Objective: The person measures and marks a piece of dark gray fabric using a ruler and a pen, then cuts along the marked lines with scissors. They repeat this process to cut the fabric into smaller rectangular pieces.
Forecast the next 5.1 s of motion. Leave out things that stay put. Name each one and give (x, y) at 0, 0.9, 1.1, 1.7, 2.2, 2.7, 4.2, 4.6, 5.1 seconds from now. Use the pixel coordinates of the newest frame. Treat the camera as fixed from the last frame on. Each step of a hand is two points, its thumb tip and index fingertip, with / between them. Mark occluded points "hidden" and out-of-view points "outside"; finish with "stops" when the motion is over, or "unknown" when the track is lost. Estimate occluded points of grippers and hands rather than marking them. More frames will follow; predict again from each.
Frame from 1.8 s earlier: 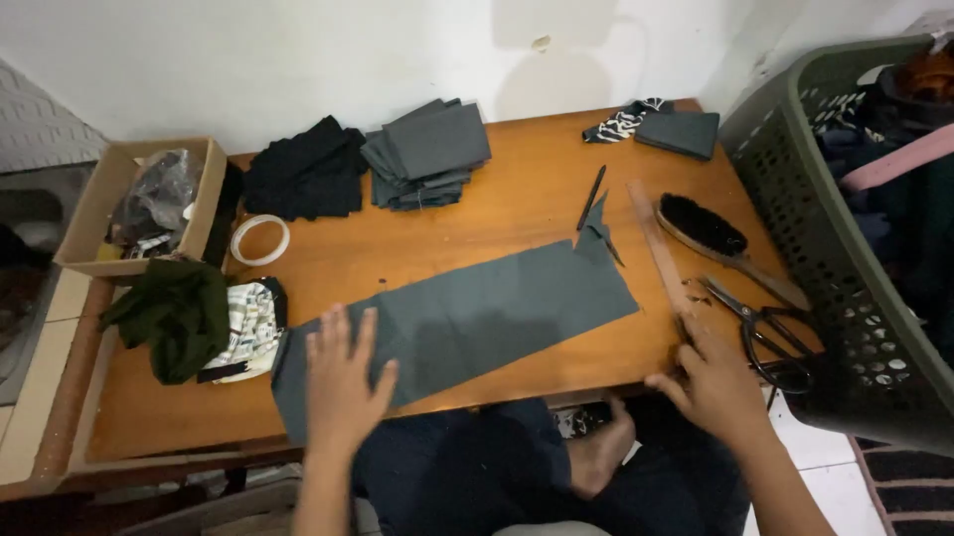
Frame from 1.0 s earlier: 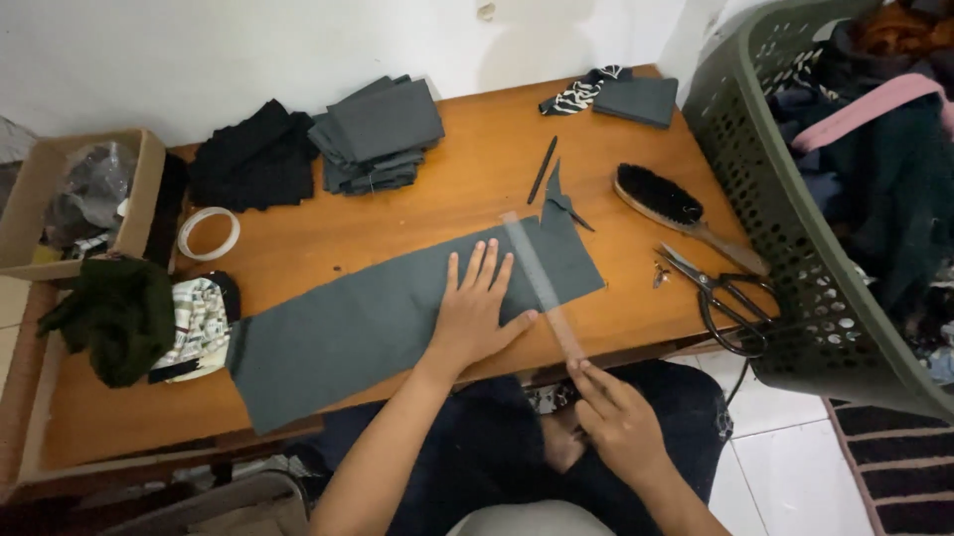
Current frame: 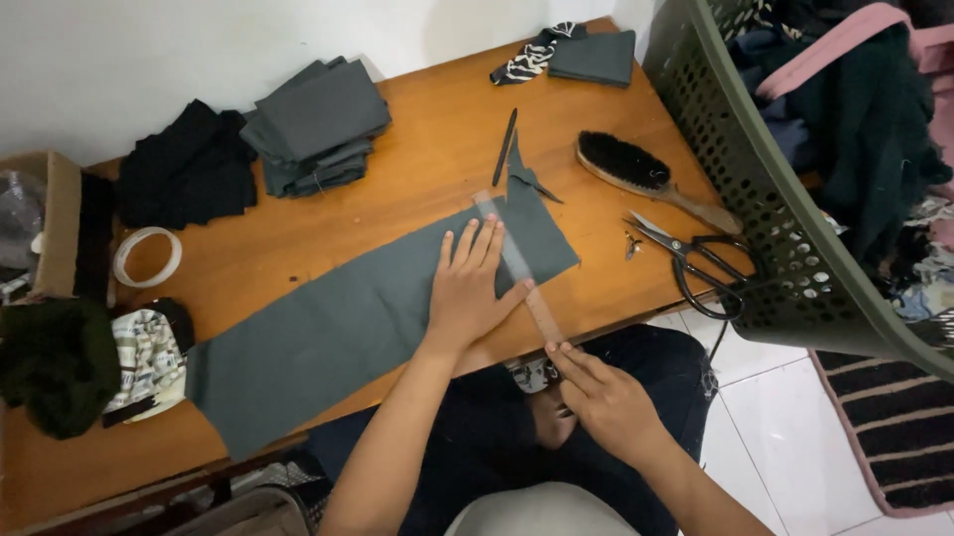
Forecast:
black pen: (505, 146) (505, 146) (505, 146) (512, 169) (590, 146) (533, 206) (537, 210) (528, 206) (540, 230)
right hand: (566, 383)/(575, 396) (588, 242)/(599, 236) (547, 189)/(508, 163) (539, 180)/(522, 152) (546, 150)/(565, 150) (508, 208)/(516, 205) (509, 209)/(514, 207) (503, 202)/(509, 203) (519, 229)/(526, 234)

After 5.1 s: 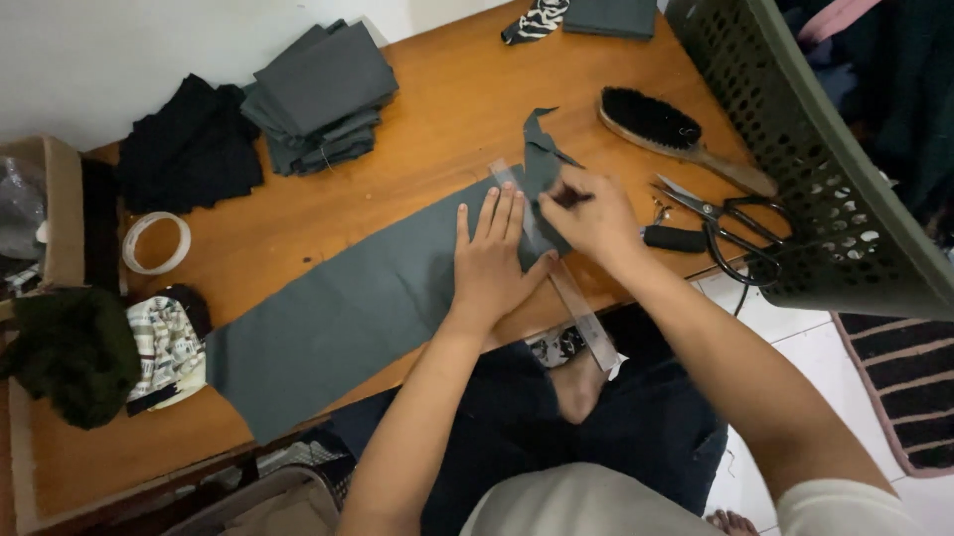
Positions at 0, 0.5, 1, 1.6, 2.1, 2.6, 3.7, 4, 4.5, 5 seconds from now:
long dark gray fabric strip: (394, 295) (394, 295) (394, 295) (408, 306) (400, 300) (403, 301) (403, 301) (417, 311) (428, 317) (430, 309)
clear plastic ruler: (553, 264) (553, 264) (526, 268) (446, 204) (455, 212) (496, 245) stops
black pen: (566, 197) (694, 241) (617, 163) stops
large black-handled scissors: (720, 223) (720, 223) (720, 223) (720, 223) (720, 223) (720, 223) (759, 295) (646, 422) (616, 398) (615, 387)
black-handled thread snips: (671, 238) (671, 238) (671, 238) (679, 238) (670, 238) (644, 242) (632, 241) stops
left hand: (555, 256)/(520, 194) (551, 261)/(522, 195) (519, 256)/(491, 196) (523, 274)/(522, 227) (507, 303)/(515, 250) (563, 341)/(562, 344) (539, 307)/(572, 330) (566, 332)/(581, 340) (576, 332)/(572, 325) (586, 338)/(581, 346)
right hand: (541, 197)/(549, 202) (685, 237)/(688, 234) (657, 176)/(644, 135) (631, 291)/(630, 256) (733, 284)/(708, 242) (663, 261)/(661, 229) (760, 361)/(739, 324) (697, 471)/(618, 407) (643, 434)/(590, 388) (618, 412)/(593, 396)

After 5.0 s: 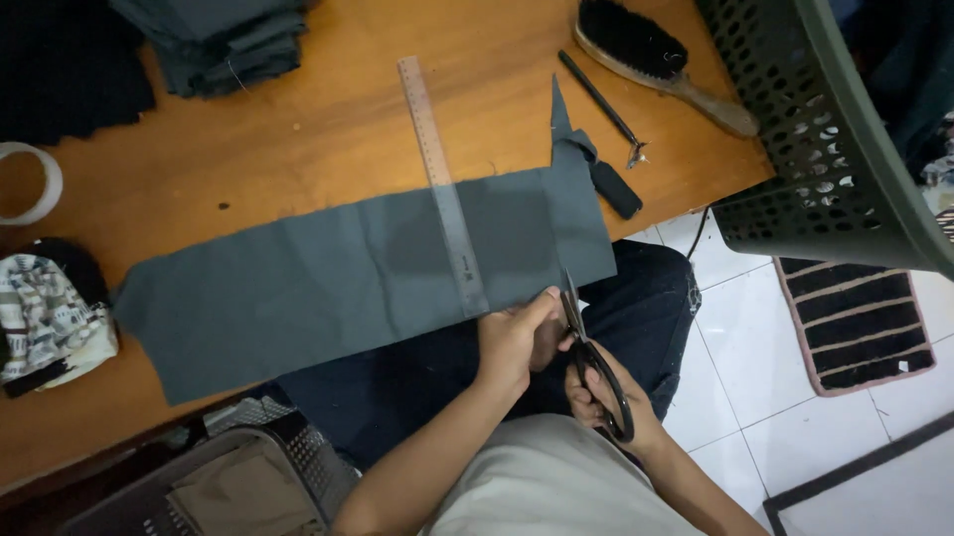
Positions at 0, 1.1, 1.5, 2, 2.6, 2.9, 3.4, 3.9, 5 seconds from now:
left hand: (553, 293)/(548, 302) (559, 300)/(558, 317) (562, 305)/(555, 309) (564, 308)/(556, 307) (567, 302)/(563, 306) (573, 302)/(564, 314) (575, 315)/(569, 329) (571, 317)/(569, 330) (572, 324)/(562, 312)
right hand: (585, 372)/(559, 354) (581, 371)/(560, 356) (588, 365)/(560, 351) (585, 363)/(559, 351) (586, 361)/(562, 352) (589, 360)/(561, 343) (599, 356)/(563, 326) (599, 358)/(560, 350) (612, 344)/(578, 384)

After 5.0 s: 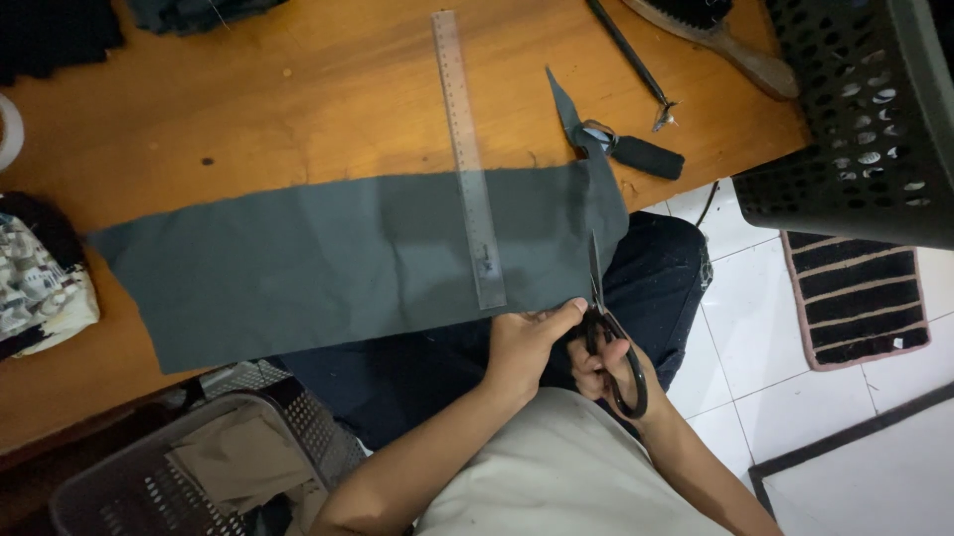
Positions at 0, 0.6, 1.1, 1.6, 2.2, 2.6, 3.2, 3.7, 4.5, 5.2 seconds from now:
left hand: (585, 303)/(574, 289) (587, 301)/(579, 294) (587, 310)/(577, 305) (579, 312)/(562, 287) (581, 316)/(572, 306) (590, 317)/(569, 289) (585, 317)/(571, 290) (587, 325)/(568, 299) (585, 325)/(570, 302) (620, 227)/(583, 253)
right hand: (631, 327)/(589, 366) (614, 334)/(576, 331) (627, 321)/(584, 350) (614, 320)/(594, 364) (625, 337)/(567, 340) (630, 319)/(590, 360) (621, 312)/(598, 362) (624, 312)/(598, 358) (615, 310)/(598, 356) (619, 329)/(583, 319)

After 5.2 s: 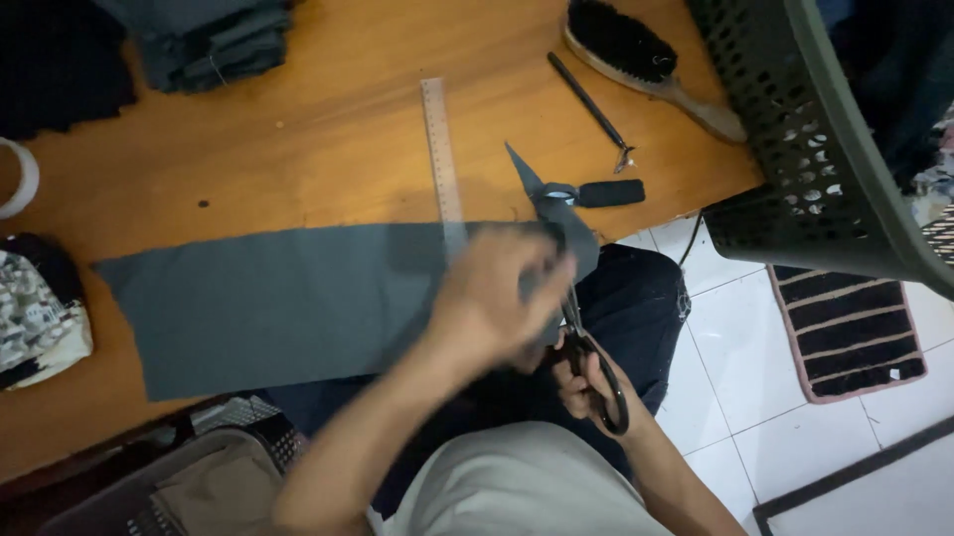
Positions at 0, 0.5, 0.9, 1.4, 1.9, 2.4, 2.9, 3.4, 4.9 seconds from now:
long dark gray fabric strip: (355, 304) (357, 284) (364, 278) (362, 279) (361, 276) (362, 274) (364, 268) (361, 267) (350, 268)
large black-handled scissors: (581, 342) (587, 340) (587, 330) (582, 313) (576, 291) (575, 282) (574, 283) (572, 274) (564, 264)
left hand: (573, 260)/(545, 284) (579, 202)/(585, 167) (574, 156)/(573, 167) (541, 245)/(536, 175) (539, 246)/(535, 178) (539, 244)/(535, 174) (541, 244)/(534, 172) (541, 245)/(534, 177) (538, 247)/(531, 179)
right hand: (591, 358)/(558, 348) (595, 353)/(563, 345) (603, 336)/(560, 335) (594, 314)/(557, 326) (583, 271)/(574, 336) (579, 275)/(554, 309) (578, 288)/(547, 295) (581, 252)/(574, 320) (569, 243)/(565, 304)

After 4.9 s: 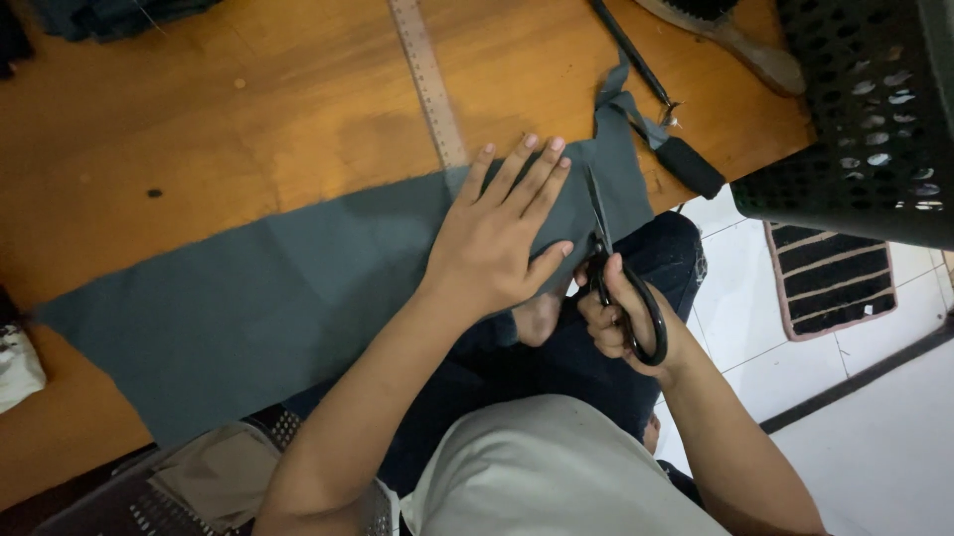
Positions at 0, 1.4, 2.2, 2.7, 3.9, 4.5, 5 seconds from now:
left hand: (578, 240)/(570, 158) (576, 245)/(570, 163) (574, 248)/(570, 168) (574, 250)/(566, 166) (570, 253)/(563, 168) (571, 257)/(575, 180) (572, 253)/(582, 185)
right hand: (616, 235)/(609, 306) (614, 230)/(614, 306) (618, 228)/(601, 303) (620, 226)/(609, 301) (611, 237)/(586, 297) (614, 223)/(601, 305) (610, 231)/(574, 274)

